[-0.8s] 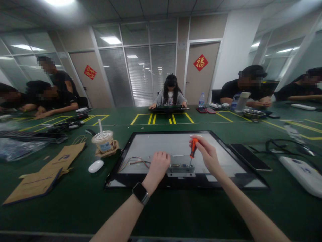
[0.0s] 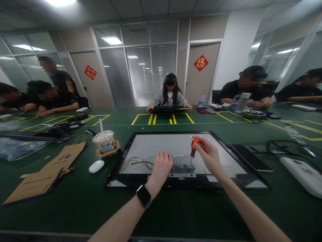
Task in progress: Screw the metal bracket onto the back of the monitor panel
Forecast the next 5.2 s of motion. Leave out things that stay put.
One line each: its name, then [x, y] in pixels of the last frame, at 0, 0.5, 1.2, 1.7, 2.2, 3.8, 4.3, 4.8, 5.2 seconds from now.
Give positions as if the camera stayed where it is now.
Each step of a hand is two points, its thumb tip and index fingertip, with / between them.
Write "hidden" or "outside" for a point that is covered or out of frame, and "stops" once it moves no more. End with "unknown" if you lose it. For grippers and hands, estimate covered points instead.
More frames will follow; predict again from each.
left hand: [165, 160]/[167, 158] [165, 163]/[172, 151] [168, 162]/[174, 156] [163, 152]/[162, 154] [163, 140]/[170, 141] unknown

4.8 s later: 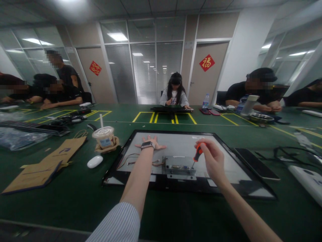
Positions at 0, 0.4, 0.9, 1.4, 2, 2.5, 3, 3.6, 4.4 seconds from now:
left hand: [165, 142]/[156, 137] [164, 141]/[157, 135] [165, 142]/[161, 137] [165, 145]/[162, 138] [164, 156]/[164, 150] [166, 175]/[166, 154] [168, 174]/[168, 155] stops

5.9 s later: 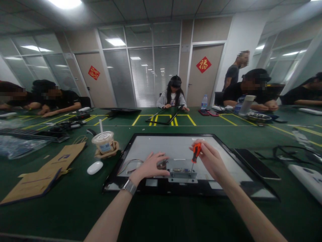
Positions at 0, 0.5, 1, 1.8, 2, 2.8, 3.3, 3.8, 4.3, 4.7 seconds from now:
left hand: [169, 173]/[169, 158] [164, 159]/[168, 160] [165, 160]/[168, 160] stops
right hand: [202, 144]/[196, 144] [201, 146]/[195, 143] [200, 149]/[196, 150] [200, 149]/[195, 149] [200, 147]/[193, 144] [197, 150]/[194, 147] [197, 150]/[194, 149] [199, 147]/[193, 145] stops

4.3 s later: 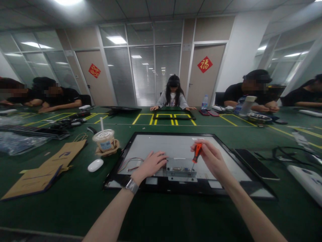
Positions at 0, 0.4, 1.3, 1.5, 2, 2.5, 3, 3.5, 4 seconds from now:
orange and black screwdriver: [196, 157] [195, 156] [194, 155] [195, 156] [189, 156] [186, 158] [181, 158] stops
right hand: [202, 145]/[196, 144] [201, 146]/[193, 142] [197, 149]/[192, 142] [195, 150]/[194, 142] [193, 151]/[195, 145] [190, 153]/[192, 147] [186, 155]/[181, 147] [180, 154]/[179, 148] [185, 149]/[180, 146]

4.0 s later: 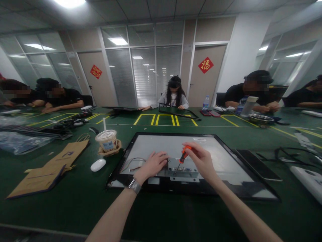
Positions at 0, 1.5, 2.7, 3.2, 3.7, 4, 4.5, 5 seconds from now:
left hand: [166, 160]/[170, 158] [165, 160]/[170, 158] [166, 160]/[170, 158] [162, 156]/[165, 154] [166, 157]/[166, 157] [164, 157]/[164, 158] [161, 151]/[165, 150] [164, 159]/[170, 157]

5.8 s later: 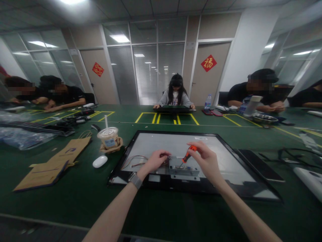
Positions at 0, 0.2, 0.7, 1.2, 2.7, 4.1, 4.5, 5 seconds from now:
left hand: [166, 158]/[171, 157] [166, 160]/[171, 156] [171, 161]/[172, 155] [173, 170]/[173, 155] [172, 175]/[170, 155] stops

